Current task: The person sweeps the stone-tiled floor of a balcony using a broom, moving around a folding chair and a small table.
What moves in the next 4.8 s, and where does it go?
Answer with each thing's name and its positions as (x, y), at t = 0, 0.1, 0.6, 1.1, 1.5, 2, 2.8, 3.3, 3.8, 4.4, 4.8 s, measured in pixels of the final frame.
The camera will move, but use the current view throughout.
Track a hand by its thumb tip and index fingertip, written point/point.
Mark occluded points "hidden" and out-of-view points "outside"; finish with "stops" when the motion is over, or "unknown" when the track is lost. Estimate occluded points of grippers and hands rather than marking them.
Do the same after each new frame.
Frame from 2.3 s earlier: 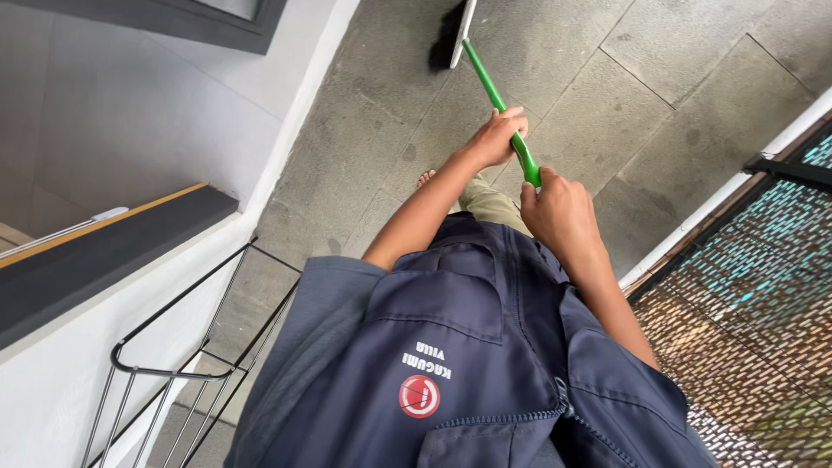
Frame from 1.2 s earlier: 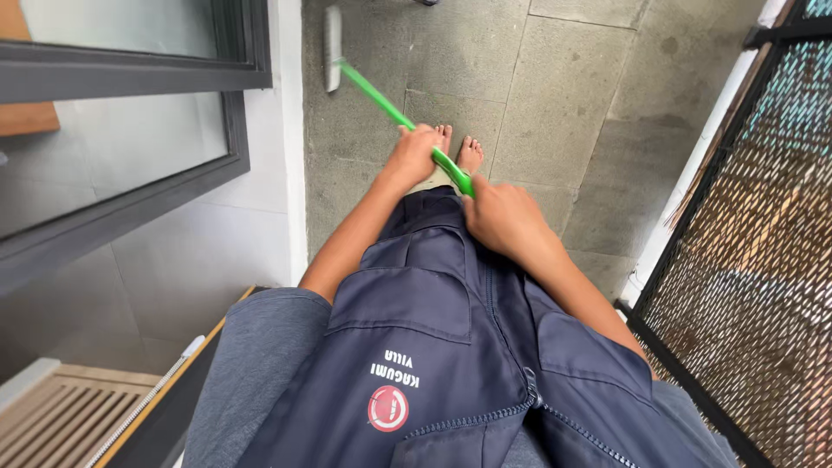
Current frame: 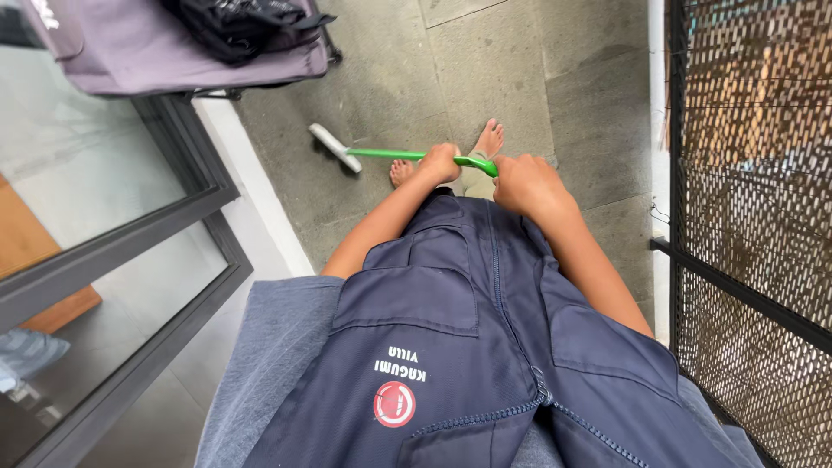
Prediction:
broom with green handle: (403, 155) (448, 122) (580, 41) (612, 59) outside outside outside outside outside outside outside
left hand: (454, 163)/(458, 161) (499, 140)/(503, 139) (598, 103)/(587, 91) (624, 111)/(616, 99) (669, 67)/(666, 50) (543, 27)/outside outside outside outside outside outside
right hand: (502, 181)/(502, 173) (533, 172)/(535, 165) (653, 138)/(667, 125) (661, 129)/(672, 122) (704, 96)/(724, 91) outside outside outside outside outside outside

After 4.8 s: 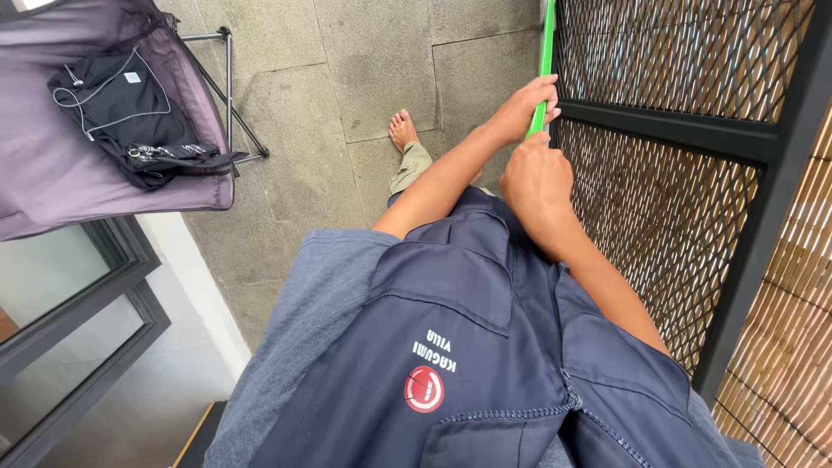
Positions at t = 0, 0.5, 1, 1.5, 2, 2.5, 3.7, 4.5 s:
broom with green handle: (545, 72) (333, 104) (466, 47) (322, 62) outside outside outside outside
left hand: (558, 112)/(547, 108) (403, 120)/(388, 108) (500, 101)/(491, 94) (405, 91)/(392, 83) (431, 22)/(419, 18) outside outside outside
right hand: (522, 158)/(537, 149) (424, 147)/(441, 142) (454, 137)/(471, 139) (394, 125)/(420, 124) (421, 55)/(431, 56) outside outside outside

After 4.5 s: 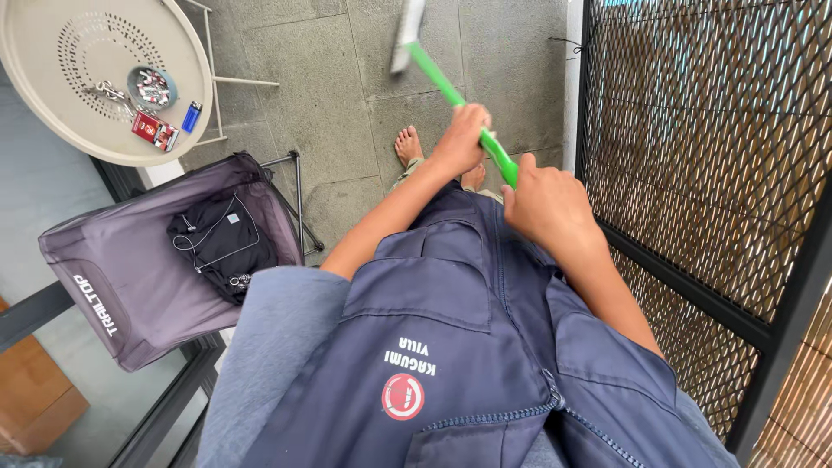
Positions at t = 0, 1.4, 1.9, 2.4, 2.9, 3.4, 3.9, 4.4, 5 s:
broom with green handle: (451, 96) (428, 79) (612, 5) (488, 7) outside outside outside outside outside
left hand: (490, 138)/(484, 126) (415, 127)/(402, 112) (426, 91)/(415, 82) (450, 69)/(440, 62) (423, 69)/(417, 67) (377, 56)/(370, 57) outside/(344, 2) outside outside
right hand: (507, 192)/(531, 181) (485, 101)/(489, 101) (635, 46)/(636, 53) (548, 23)/(548, 26) outside outside outside outside outside

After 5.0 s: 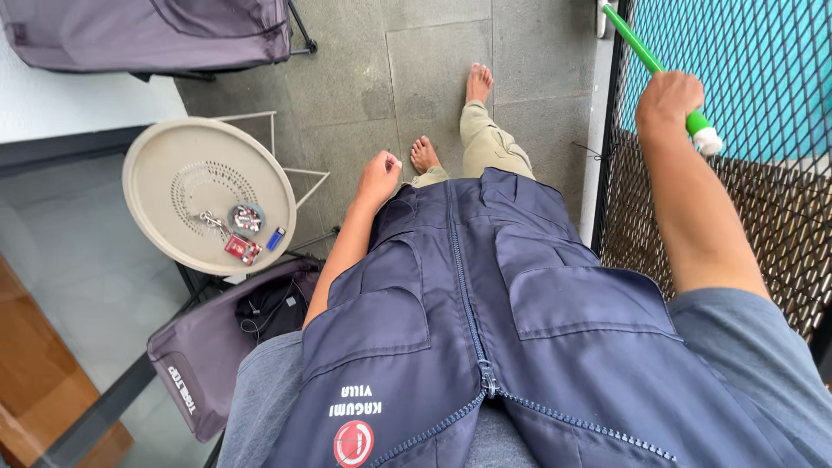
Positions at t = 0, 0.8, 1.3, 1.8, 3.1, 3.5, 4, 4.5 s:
broom with green handle: (649, 62) outside outside outside outside outside outside outside
left hand: (400, 164)/(395, 163) (424, 93)/(416, 93) (437, 58)/(430, 58) (420, 10)/(414, 13) outside outside outside outside
right hand: (664, 91)/(667, 91) (657, 2)/outside outside outside outside outside outside outside

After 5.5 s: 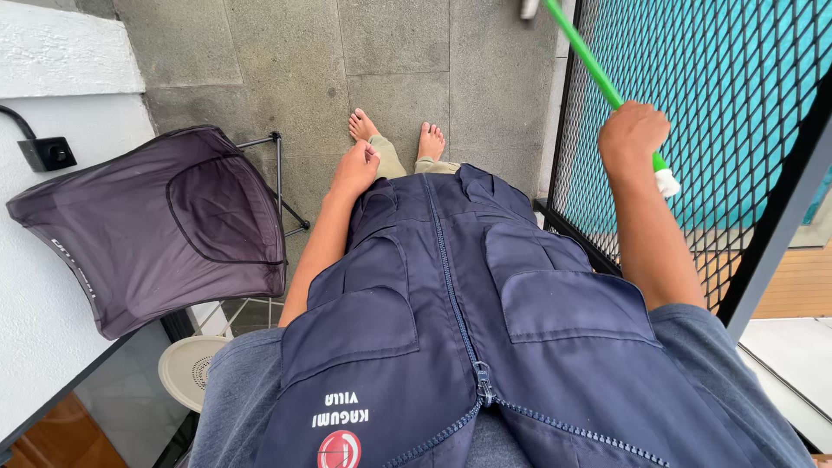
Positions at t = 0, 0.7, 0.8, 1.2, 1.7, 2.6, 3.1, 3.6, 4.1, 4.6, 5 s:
broom with green handle: (595, 72) (391, 94) (433, 77) (457, 33) (287, 97) (210, 39) outside outside outside outside outside
left hand: (377, 156)/(370, 154) (343, 175)/(338, 173) (336, 176)/(331, 175) (317, 161)/(312, 160) (285, 155)/(282, 157) (244, 154)/(244, 156) (212, 106)/(215, 113) (172, 52)/(177, 60) outside outside outside
right hand: (617, 115)/(629, 121) (447, 110)/(459, 108) (496, 99)/(509, 94) (492, 69)/(512, 75) (335, 87)/(351, 77) (252, 6)/outside outside outside outside outside outside

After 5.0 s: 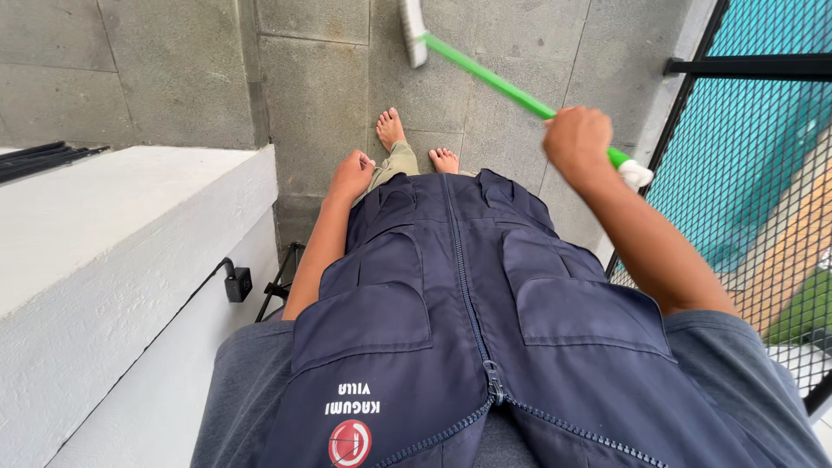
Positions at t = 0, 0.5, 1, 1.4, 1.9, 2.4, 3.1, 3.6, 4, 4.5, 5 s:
broom with green handle: (508, 90) (369, 46) (365, 16) outside (484, 27) outside (701, 21) outside outside outside outside
left hand: (372, 161)/(366, 162) (348, 177)/(344, 179) (331, 174)/(329, 177) (325, 143)/(321, 147) (355, 99)/(348, 102) (392, 47)/(383, 49) (436, 4)/(426, 1) outside outside outside outside
right hand: (550, 124)/(569, 131) (424, 39)/(432, 39) (424, 22)/(462, 26) outside (543, 47)/(571, 61) outside/(689, 8) (701, 60)/(705, 66) (682, 3)/(690, 26) outside outside outside

